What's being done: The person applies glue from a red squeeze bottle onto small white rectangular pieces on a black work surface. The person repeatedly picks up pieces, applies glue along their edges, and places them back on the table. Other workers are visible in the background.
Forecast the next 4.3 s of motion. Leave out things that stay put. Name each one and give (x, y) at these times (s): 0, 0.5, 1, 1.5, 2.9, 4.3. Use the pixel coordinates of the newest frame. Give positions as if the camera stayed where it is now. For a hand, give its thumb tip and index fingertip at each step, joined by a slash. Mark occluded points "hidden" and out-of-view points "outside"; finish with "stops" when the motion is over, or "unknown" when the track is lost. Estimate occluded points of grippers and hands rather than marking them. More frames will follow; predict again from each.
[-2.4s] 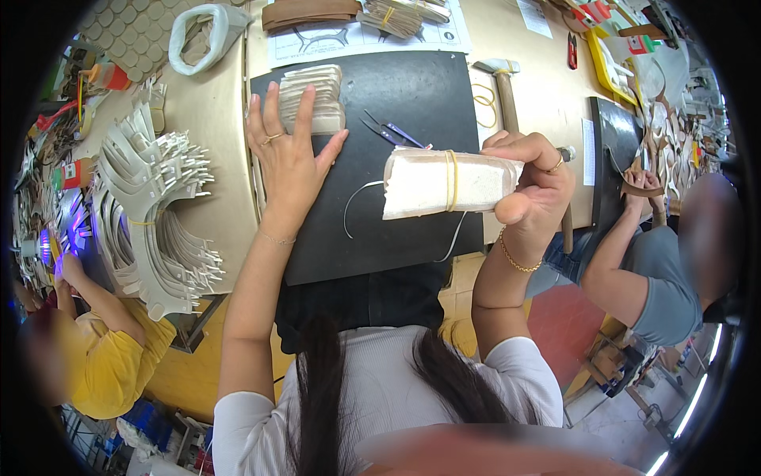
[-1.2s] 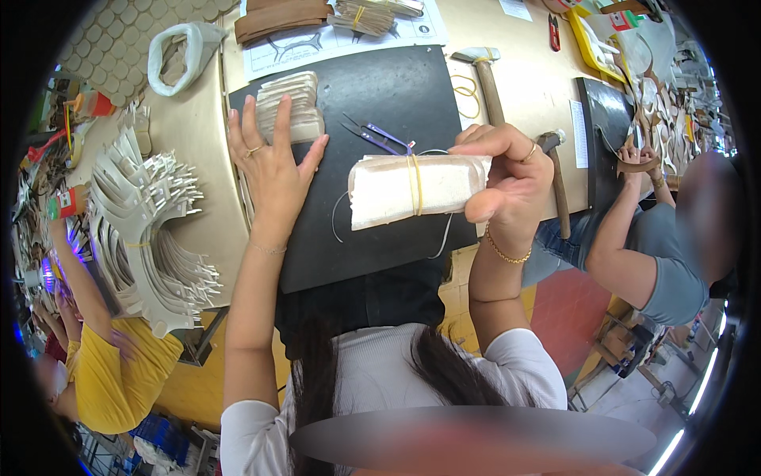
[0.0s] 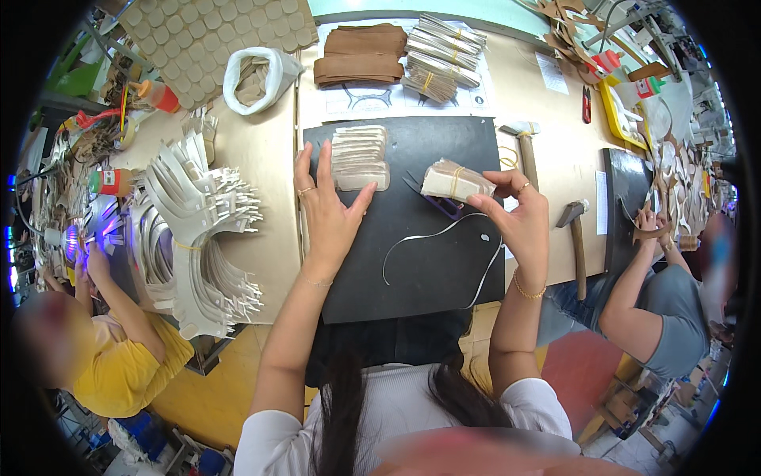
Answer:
rubber-banded bundle of pieces: (457, 182) (468, 156) (466, 155) (466, 156) (416, 97) (416, 97)
small white rectangular piece: hidden (361, 181) (363, 180) (372, 214) (404, 272) (363, 180)
left hand: (369, 186)/(325, 142) (363, 182)/(324, 156) (358, 181)/(336, 176) (357, 219)/(336, 213) (378, 271)/(319, 227) (349, 185)/(347, 176)
right hand: (471, 197)/(488, 178) (474, 174)/(494, 158) (471, 175)/(492, 159) (471, 175)/(492, 160) (543, 309)/(567, 252) (473, 187)/(501, 135)

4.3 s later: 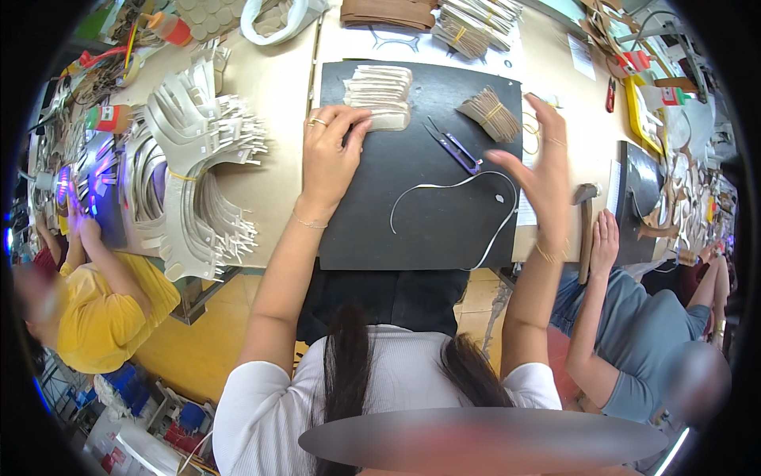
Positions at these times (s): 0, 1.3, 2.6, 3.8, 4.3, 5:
red squeeze glue bottle: (634, 62) (634, 62) (646, 251) (565, 272) (531, 234) (523, 208)
small white rectangular piece: (380, 121) (374, 131) (338, 169) (393, 215) (394, 218) (400, 218)
left hand: (365, 125)/(364, 115) (370, 138)/(356, 105) (324, 184)/(325, 172) (377, 215)/(374, 196) (377, 217)/(370, 191) (383, 226)/(367, 188)
right hand: (496, 143)/(532, 97) (629, 60)/(644, 76) (616, 244)/(643, 187) (539, 287)/(587, 223) (524, 252)/(545, 196) (558, 216)/(534, 175)

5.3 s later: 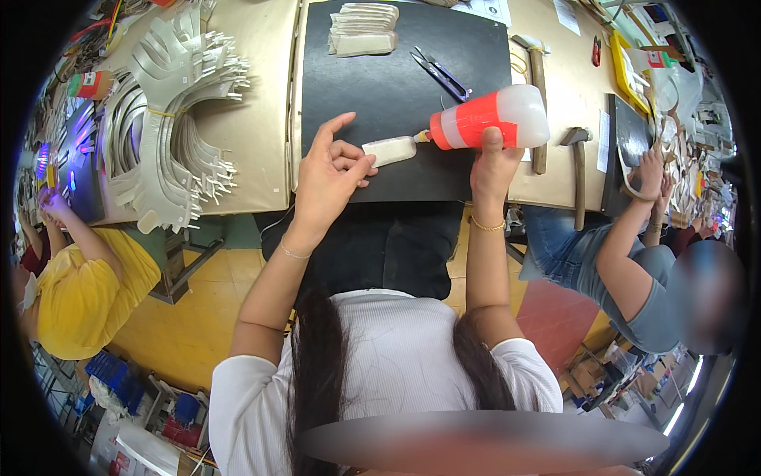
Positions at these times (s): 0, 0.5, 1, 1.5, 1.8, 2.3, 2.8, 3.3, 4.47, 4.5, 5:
red squeeze glue bottle: (487, 121) (477, 119) (457, 118) (447, 115) (488, 107) (468, 104) (467, 122) (478, 113) (462, 164) (461, 165) (523, 168)
small white rectangular piece: (389, 150) (391, 152) (391, 153) (395, 157) (395, 152) (394, 151) (393, 152) (393, 150) (392, 148) (392, 148) (396, 134)
left hand: (372, 157)/(350, 117) (373, 158)/(353, 116) (376, 161)/(355, 115) (377, 161)/(348, 114) (378, 158)/(349, 112) (378, 159)/(351, 111) (375, 159)/(355, 121) (378, 155)/(355, 118) (376, 155)/(353, 124) (376, 154)/(353, 124) (378, 139)/(351, 108)
right hand: (487, 126)/(497, 103) (467, 122)/(488, 100) (441, 128)/(467, 97) (469, 121)/(458, 89) (487, 116)/(494, 86) (435, 119)/(459, 87) (449, 134)/(466, 100) (460, 122)/(481, 94) (450, 185)/(477, 138) (448, 186)/(475, 138) (563, 187)/(523, 141)

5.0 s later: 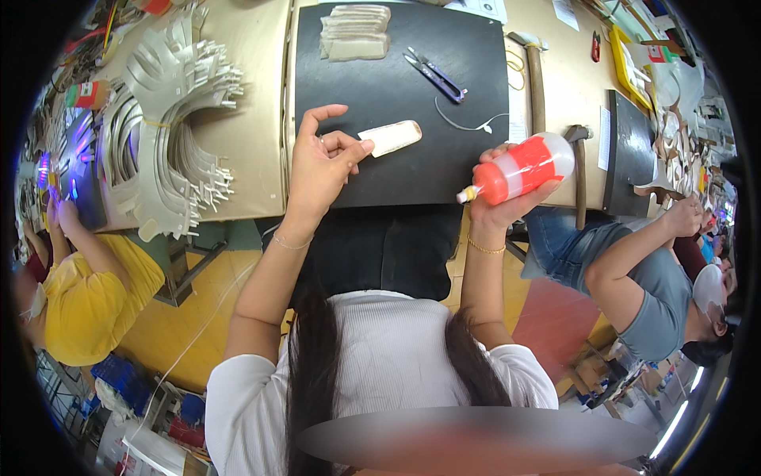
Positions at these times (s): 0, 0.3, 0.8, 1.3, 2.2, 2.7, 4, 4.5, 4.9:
red squeeze glue bottle: (521, 169) (505, 172) (500, 171) (504, 169) (424, 75) (517, 120) (451, 70) (488, 90) (469, 90)
stack of white rectangular pieces: (354, 33) (354, 33) (354, 33) (358, 69) (353, 88) (359, 119) (376, 142) stops
small white rectangular piece: (390, 138) (435, 53) (460, 25) stops
small white rectangular piece: hidden hidden hidden hidden hidden (361, 116) (381, 139) stops
left hand: (372, 143)/(345, 112) (415, 54)/(399, 27) (392, 33)/outside (359, 104)/(364, 35) (356, 109)/(352, 67) (370, 136)/(353, 95) (377, 187)/(382, 150) (356, 169)/(379, 147) (352, 155)/(377, 136)
right hand: (562, 187)/(521, 140) (537, 193)/(495, 143) (532, 193)/(490, 143) (540, 187)/(497, 141) (481, 61)/(415, 37) (569, 127)/(513, 80) (414, 91)/(439, 50) (500, 100)/(499, 65) (455, 105)/(475, 62)

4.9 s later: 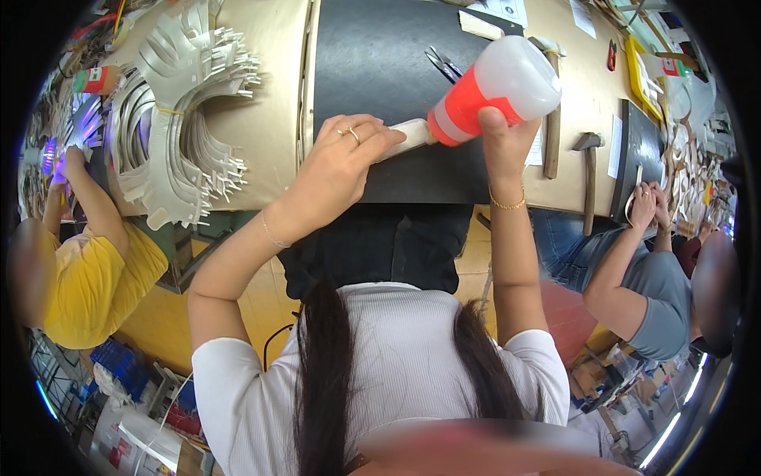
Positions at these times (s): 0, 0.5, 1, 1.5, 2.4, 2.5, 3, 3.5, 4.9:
red squeeze glue bottle: (491, 94) (503, 144) (460, 164) (517, 104) (425, 77) (433, 70) (562, 103) (561, 111) (498, 100)
small white rectangular piece: (403, 136) (398, 139) (395, 138) (402, 138) (402, 140) (402, 139) (401, 140) (401, 140) (375, 18)
left hand: (370, 151)/(397, 134) (370, 148)/(396, 109) (374, 146)/(400, 105) (375, 154)/(389, 147) (372, 164)/(389, 148) (373, 165)/(390, 147) (376, 151)/(375, 135) (375, 149)/(373, 130) (396, 200)/(408, 177)
right hand: (478, 109)/(498, 66) (500, 170)/(527, 117) (446, 201)/(467, 121) (542, 118)/(529, 82) (416, 90)/(425, 54) (457, 66)/(441, 42) (613, 123)/(577, 80) (609, 132)/(575, 91) (498, 118)/(514, 78)

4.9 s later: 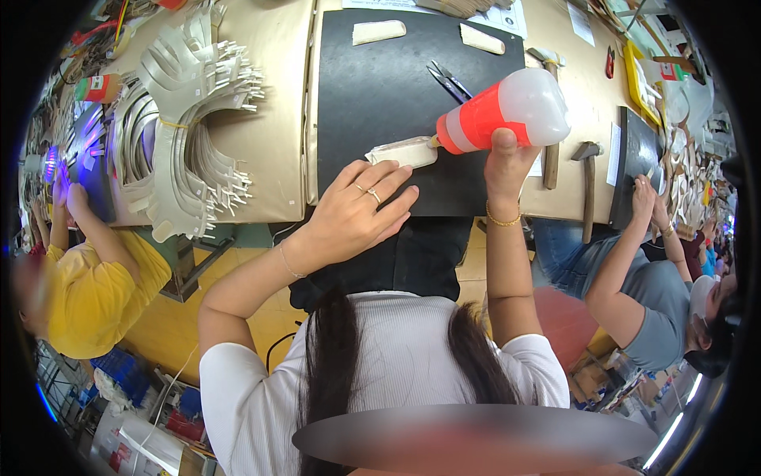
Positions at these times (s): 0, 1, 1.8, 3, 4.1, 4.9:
red squeeze glue bottle: (499, 115) (483, 90) (494, 120) (518, 170) (525, 142) (512, 111)
small white rectangular piece: (402, 152) (403, 152) (404, 157) (404, 155) (373, 59) (373, 59)
left hand: (398, 213)/(411, 191) (396, 213)/(409, 192) (383, 167)/(377, 154) (386, 165)/(379, 154) (389, 188)/(396, 151) (400, 191)/(403, 171)
right hand: (499, 134)/(515, 92) (522, 96)/(491, 65) (479, 140)/(504, 91) (556, 200)/(520, 136) (547, 168)/(539, 118) (534, 124)/(525, 90)

